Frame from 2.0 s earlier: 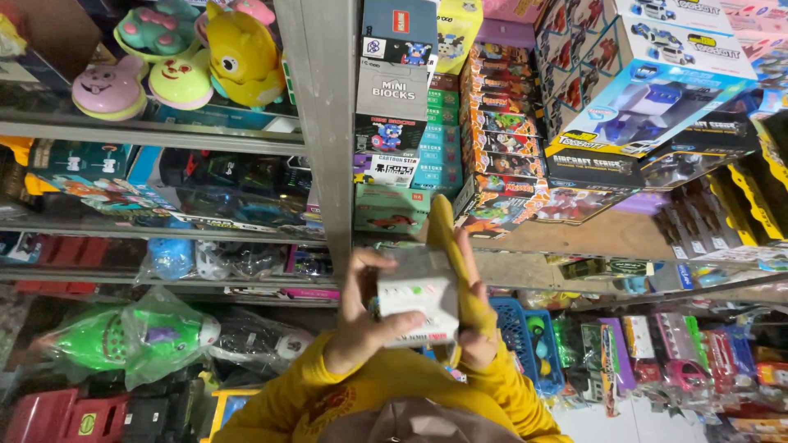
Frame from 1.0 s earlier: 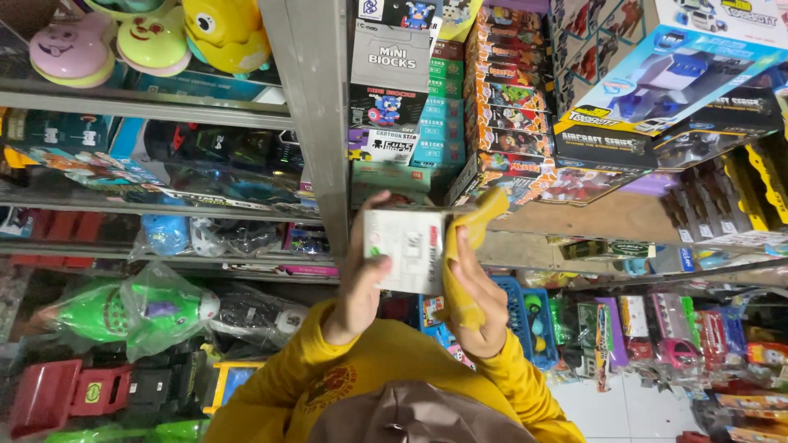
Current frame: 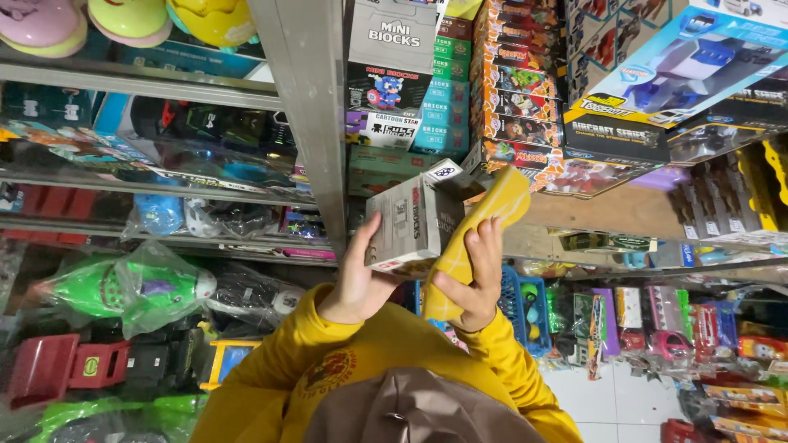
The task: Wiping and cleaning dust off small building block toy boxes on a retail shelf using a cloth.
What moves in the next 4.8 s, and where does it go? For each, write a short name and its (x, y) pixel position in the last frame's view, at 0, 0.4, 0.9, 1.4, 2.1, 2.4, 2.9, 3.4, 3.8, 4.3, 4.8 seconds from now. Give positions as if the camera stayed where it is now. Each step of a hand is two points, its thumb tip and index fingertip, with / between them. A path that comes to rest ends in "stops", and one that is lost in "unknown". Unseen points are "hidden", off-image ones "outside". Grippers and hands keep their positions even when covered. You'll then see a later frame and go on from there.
white Mini Blocks box with yellow robot: (414, 221) (414, 217) (414, 240) (461, 244) (424, 250) (399, 241) (419, 249) (424, 247) (418, 236) (440, 244) (456, 236)
yellow striped cloth: (478, 236) (477, 217) (485, 213) (511, 209) (476, 211) (457, 235) (465, 272) (483, 266) (505, 279) (550, 116) (525, 94)
left hand: (378, 220)/(417, 212) (371, 210)/(418, 202) (385, 225)/(428, 219) (415, 249)/(459, 249) (387, 231)/(440, 219) (376, 209)/(429, 205) (394, 223)/(442, 228) (380, 223)/(418, 206) (365, 205)/(410, 193) (382, 198)/(433, 190) (404, 196)/(446, 192)
right hand: (425, 284)/(434, 270) (488, 278)/(491, 236) (473, 276)/(455, 236) (548, 244)/(533, 212) (478, 266)/(465, 231) (455, 301)/(434, 258) (481, 362)/(431, 303) (530, 322)/(503, 230) (597, 304)/(574, 239) (510, 147)/(507, 93) (504, 193)/(498, 169)

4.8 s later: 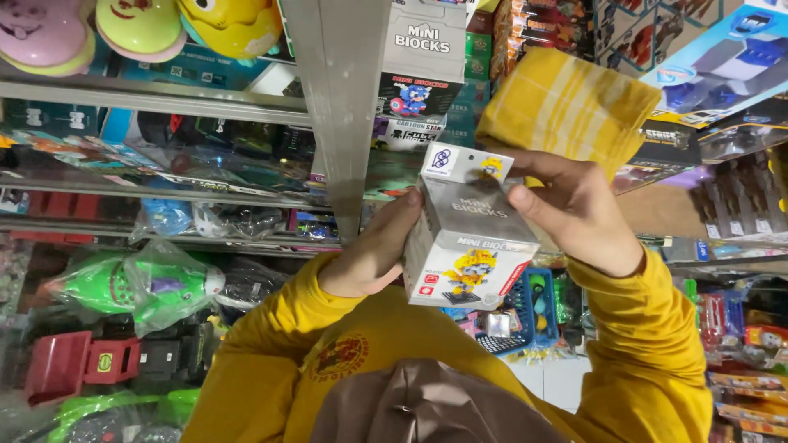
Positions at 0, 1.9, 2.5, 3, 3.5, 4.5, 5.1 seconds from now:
left hand: (418, 194)/(460, 191) (275, 221)/(318, 164) (279, 216)/(318, 157) (287, 231)/(324, 168) (430, 258)/(462, 176) (400, 342)/(397, 341) (417, 352)/(417, 339)

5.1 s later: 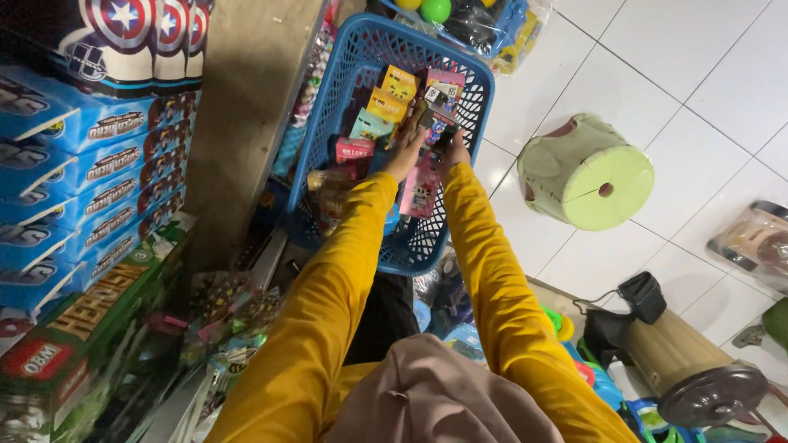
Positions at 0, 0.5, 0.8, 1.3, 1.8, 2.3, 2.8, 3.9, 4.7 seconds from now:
yellow striped cloth: hidden hidden hidden hidden hidden hidden (257, 300) (412, 53) (242, 376)
black Mini Blocks box with blue hero: (435, 126) (508, 264) (596, 228) (497, 103) (263, 207) (234, 217) (259, 194) (244, 202) (189, 240)
left hand: (425, 129)/(417, 111) (407, 122)/(402, 97) (443, 130)/(435, 86) outside/(171, 398) outside outside/(25, 305) outside outside outside
right hand: (463, 128)/(443, 131) (455, 133)/(452, 109) (502, 159)/(521, 94) (606, 334)/(630, 180) unknown

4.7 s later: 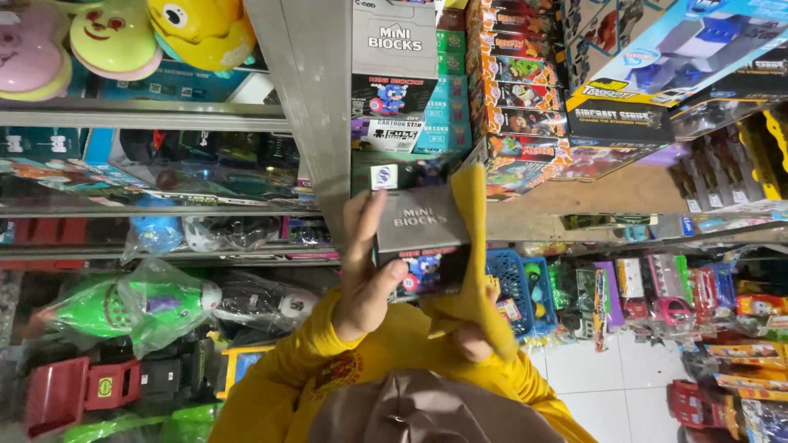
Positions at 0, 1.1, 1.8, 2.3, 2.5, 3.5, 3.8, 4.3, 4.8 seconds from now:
yellow striped cloth: (475, 261) (504, 256) (479, 246) (479, 238) (488, 236) (484, 228) (479, 230) (472, 237) (468, 236)
black Mini Blocks box with blue hero: (421, 234) (442, 248) (411, 261) (416, 266) (421, 268) (424, 276) (421, 286) (419, 291) (418, 294)
left hand: (410, 274)/(400, 202) (421, 272)/(377, 187) (434, 302)/(368, 180) (436, 299)/(391, 177) (426, 292)/(387, 179) (436, 300)/(394, 177) (426, 303)/(389, 176) (421, 305)/(384, 177) (420, 311)/(383, 177)
right hand: (523, 306)/(485, 239) (508, 270)/(495, 215) (501, 329)/(455, 264) (491, 303)/(450, 257) (497, 292)/(459, 254) (494, 311)/(456, 259) (486, 311)/(453, 255) (478, 314)/(444, 270) (482, 315)/(438, 276)

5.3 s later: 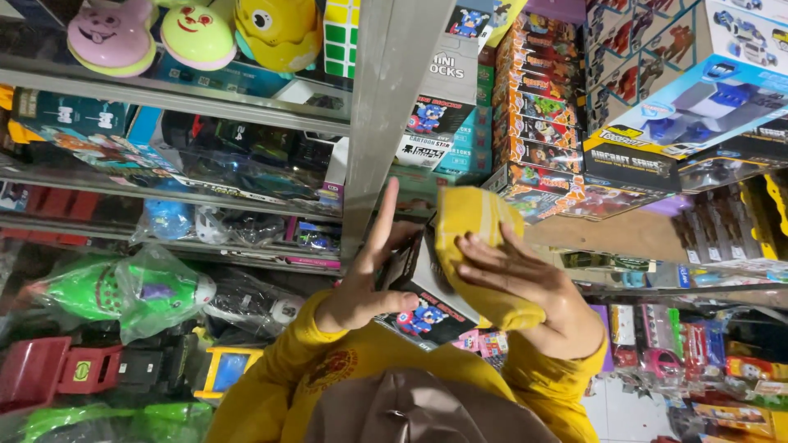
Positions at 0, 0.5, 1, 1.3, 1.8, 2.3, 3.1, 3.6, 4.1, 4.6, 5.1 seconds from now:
yellow striped cloth: (484, 255) (545, 250) (537, 245) (533, 230) (515, 267) (518, 243) (520, 264) (487, 268) (514, 229) (502, 269) (489, 259)
black Mini Blocks box with blue hero: (428, 289) (478, 245) (478, 249) (480, 255) (458, 247) (458, 268) (461, 253) (436, 240) (466, 273) (450, 256) (444, 257)
left hand: (419, 301)/(395, 184) (457, 251)/(449, 218) (452, 251)/(448, 221) (460, 273)/(446, 217) (443, 278)/(439, 202) (434, 301)/(425, 217) (444, 296)/(419, 213) (431, 285)/(405, 205) (436, 304)/(424, 222) (431, 297)/(415, 221) (427, 299)/(415, 220)
right hand: (491, 322)/(459, 271) (567, 267)/(542, 210) (556, 282)/(545, 225) (564, 288)/(562, 232) (553, 284)/(547, 214) (559, 285)/(528, 206) (526, 301)/(504, 222) (526, 311)/(500, 226) (551, 297)/(544, 203) (527, 320)/(515, 226) (533, 293)/(504, 213)

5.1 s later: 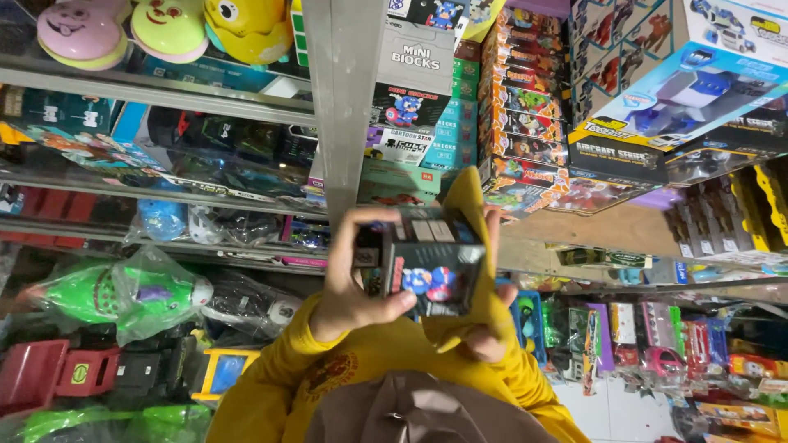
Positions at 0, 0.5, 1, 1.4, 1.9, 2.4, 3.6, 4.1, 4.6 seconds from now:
yellow striped cloth: (480, 261) (504, 256) (462, 293) (496, 274) (506, 239) (499, 252) (464, 279) (494, 229) (481, 268)
black Mini Blocks box with blue hero: (431, 261) (447, 282) (411, 255) (438, 275) (451, 272) (441, 279) (414, 265) (438, 262) (428, 263)
left hand: (415, 305)/(401, 224) (417, 316)/(400, 231) (409, 303)/(385, 222) (416, 311)/(394, 228) (424, 302)/(394, 252) (430, 323)/(404, 224) (414, 316)/(385, 220) (409, 301)/(390, 239) (417, 307)/(393, 213)
right hand: (524, 296)/(496, 213) (523, 322)/(510, 215) (501, 307)/(493, 234) (517, 340)/(496, 215) (537, 321)/(569, 251) (540, 340)/(525, 222) (509, 319)/(473, 218) (537, 271)/(517, 196) (507, 302)/(486, 214)

